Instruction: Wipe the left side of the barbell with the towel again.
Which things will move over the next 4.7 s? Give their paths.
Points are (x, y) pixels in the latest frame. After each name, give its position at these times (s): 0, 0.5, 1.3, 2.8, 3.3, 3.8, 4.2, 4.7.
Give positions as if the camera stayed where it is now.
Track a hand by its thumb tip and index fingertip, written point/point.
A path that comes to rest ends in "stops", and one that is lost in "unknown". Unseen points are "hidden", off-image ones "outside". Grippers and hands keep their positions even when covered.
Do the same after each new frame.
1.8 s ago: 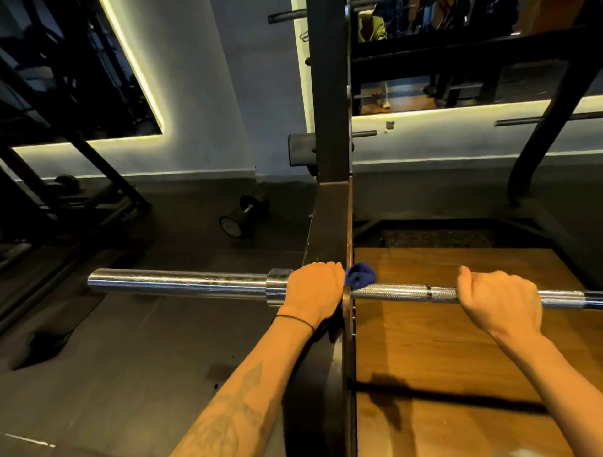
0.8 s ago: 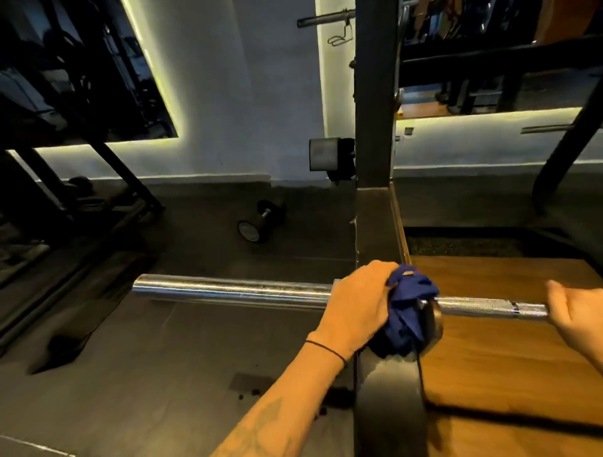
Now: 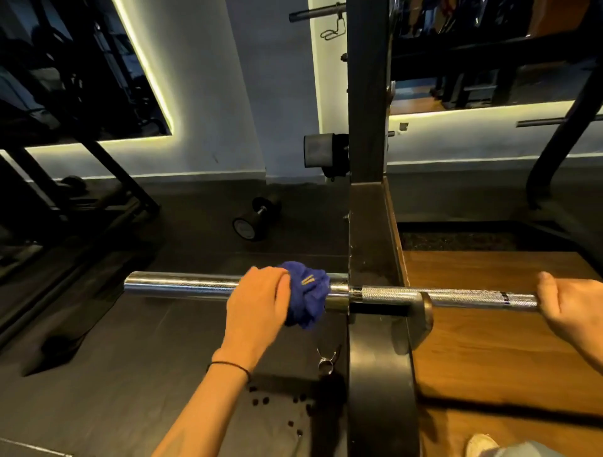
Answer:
blue towel: (301, 294) (357, 280) (358, 280) hidden (332, 319) (325, 315) (286, 305) (332, 322)
left hand: (281, 279)/(284, 283) (362, 296)/(363, 274) (356, 305)/(358, 285) unknown

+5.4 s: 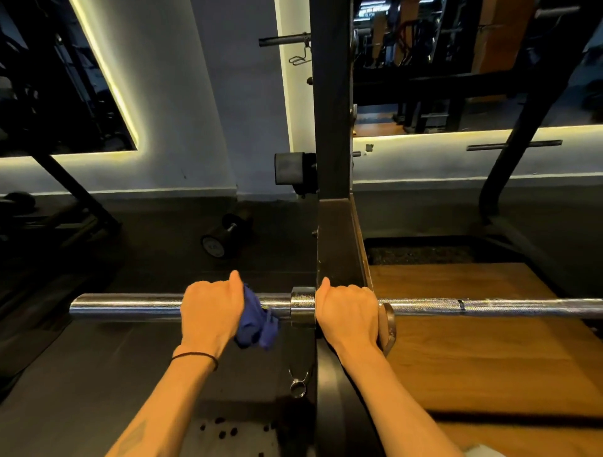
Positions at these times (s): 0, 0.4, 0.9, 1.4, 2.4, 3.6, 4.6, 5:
blue towel: (253, 318) (286, 328) (254, 309) (266, 337) (231, 331) (251, 322) (220, 319) (200, 317)
left hand: (222, 314)/(218, 288) (282, 291)/(277, 305) (305, 269)/(304, 292) (248, 292)/(249, 300) (212, 306)/(215, 302) (241, 295)/(231, 302) (199, 293)/(190, 306) (178, 299)/(176, 305)
right hand: (329, 302)/(338, 312) (328, 289)/(337, 308) (330, 280)/(340, 309) (330, 280)/(339, 307) (331, 290)/(342, 308) (334, 286)/(343, 307) (290, 304)/(300, 281) (289, 303)/(300, 284)

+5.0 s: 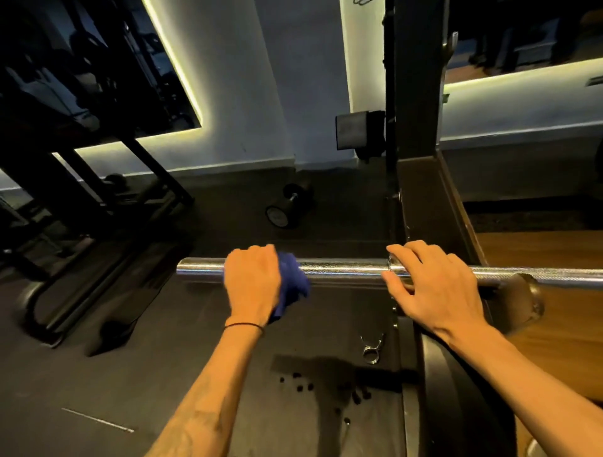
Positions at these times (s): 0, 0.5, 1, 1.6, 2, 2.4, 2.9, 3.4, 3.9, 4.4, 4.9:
blue towel: (288, 283) (259, 283) (354, 287) (230, 288) (320, 283) (319, 301) (353, 299) (227, 290) (339, 303) (347, 304) (371, 295)
left hand: (267, 265)/(266, 271) (235, 263)/(230, 272) (340, 264)/(331, 275) (210, 268)/(211, 274) (366, 260)/(363, 273) (373, 257)/(369, 268) (325, 254)/(318, 272) (190, 262)/(192, 268) (387, 259)/(391, 258) (305, 237)/(316, 227) (303, 251)/(299, 270)
right hand: (386, 270)/(394, 251) (379, 287)/(378, 247) (380, 290)/(380, 250) (383, 286)/(381, 249) (388, 286)/(381, 249) (391, 284)/(381, 248) (391, 278)/(386, 246) (387, 279)/(383, 247) (400, 271)/(391, 243) (381, 287)/(384, 249) (337, 296)/(336, 248)

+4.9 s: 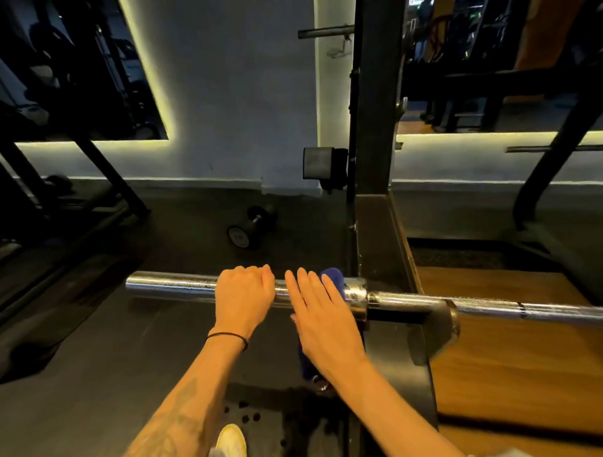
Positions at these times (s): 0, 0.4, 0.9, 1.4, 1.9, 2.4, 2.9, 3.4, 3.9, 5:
blue towel: (325, 316) (349, 304) (349, 316) (358, 337) (359, 348) (382, 367) outside (553, 335) (587, 342) (535, 357)
left hand: (264, 271)/(259, 290) (260, 277)/(256, 289) (262, 276)/(259, 290) (263, 273)/(260, 289) (356, 260)/(344, 290) (359, 270)/(354, 293) (353, 279)/(351, 293) (356, 276)/(353, 293) (357, 277)/(355, 287) (357, 280)/(357, 284)
right hand: (294, 316)/(296, 270) (385, 254)/(381, 246) (362, 287)/(362, 292) (365, 298)/(371, 282) (363, 306)/(373, 283) (410, 288)/(397, 263) (533, 181)/(512, 148) (489, 296)/(477, 293) (518, 298)/(505, 294) (460, 305)/(450, 289)

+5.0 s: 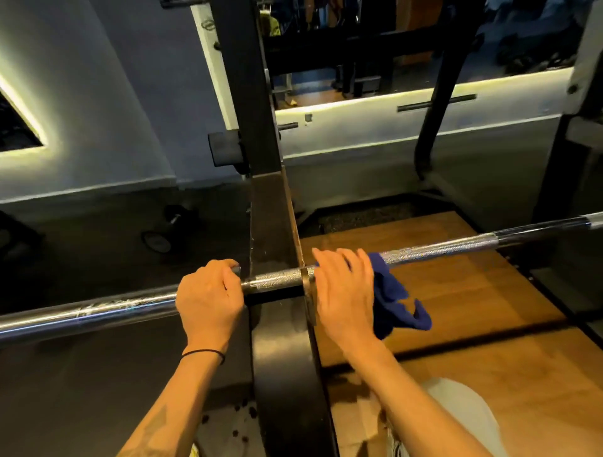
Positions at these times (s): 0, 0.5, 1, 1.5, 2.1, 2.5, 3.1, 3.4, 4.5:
blue towel: (386, 297) (403, 291) (449, 267) (416, 267) (418, 285) (408, 272) (411, 275) (496, 256) (530, 257)
left hand: (225, 268)/(234, 270) (225, 265)/(233, 266) (229, 265)/(233, 266) (231, 263)/(234, 265) (367, 228)/(355, 241) (355, 256)/(350, 269) (369, 238)/(359, 246) (369, 238)/(354, 225) (370, 239)/(355, 221)
right hand: (324, 267)/(319, 253) (348, 254)/(348, 240) (413, 241)/(408, 236) (442, 238)/(437, 244) (439, 246)/(434, 253) (396, 252)/(394, 252) (411, 256)/(410, 243) (443, 233)/(432, 238) (483, 227)/(469, 230)

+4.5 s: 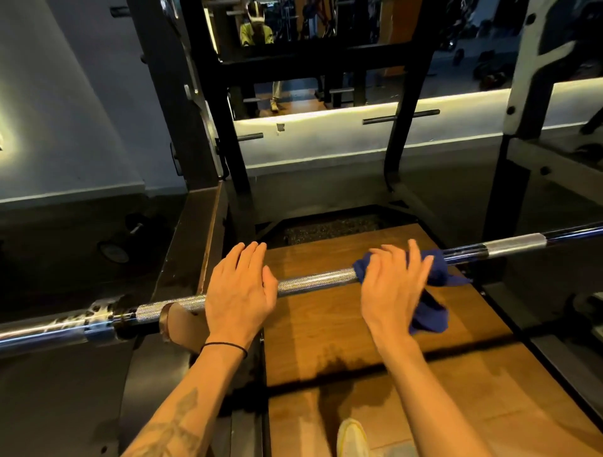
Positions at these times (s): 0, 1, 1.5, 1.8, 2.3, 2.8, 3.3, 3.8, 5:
blue towel: (424, 287) (385, 284) (414, 276) (350, 289) (417, 282) (398, 272) (455, 272) (487, 276) (497, 274)
left hand: (265, 267)/(256, 247) (265, 266)/(257, 234) (263, 266)/(257, 240) (262, 267)/(254, 242) (270, 265)/(257, 243) (381, 238)/(356, 226) (376, 241)/(355, 230) (375, 244)/(355, 227) (375, 247)/(358, 228)
right hand: (379, 255)/(374, 256) (398, 257)/(402, 252) (425, 251)/(422, 251) (320, 293)/(319, 265) (348, 268)/(348, 265) (411, 263)/(402, 251) (402, 257)/(391, 253) (436, 249)/(424, 248) (445, 246)/(436, 257)

